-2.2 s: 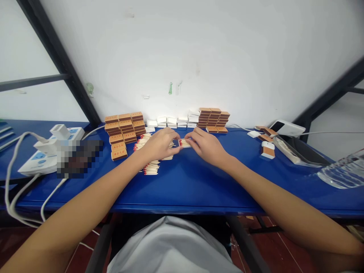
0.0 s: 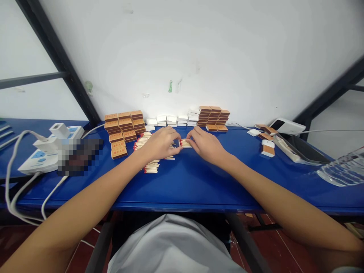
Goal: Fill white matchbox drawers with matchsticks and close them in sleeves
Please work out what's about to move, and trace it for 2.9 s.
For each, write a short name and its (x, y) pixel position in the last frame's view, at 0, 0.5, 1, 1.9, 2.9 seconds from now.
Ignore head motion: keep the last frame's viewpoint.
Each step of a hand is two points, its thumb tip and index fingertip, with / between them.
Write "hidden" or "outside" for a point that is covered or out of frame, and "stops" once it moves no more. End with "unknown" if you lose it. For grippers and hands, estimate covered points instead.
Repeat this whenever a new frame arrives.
white matchbox drawer with matches: (185, 143) (186, 142) (185, 141) (180, 138) (184, 143)
left hand: (181, 146)/(180, 142) (182, 146)/(180, 142) (181, 144)/(179, 140) (175, 141)/(173, 137) (180, 147)/(179, 143)
right hand: (188, 139)/(188, 140) (189, 139)/(190, 140) (187, 138)/(188, 140) (180, 157)/(182, 160) (189, 142)/(190, 143)

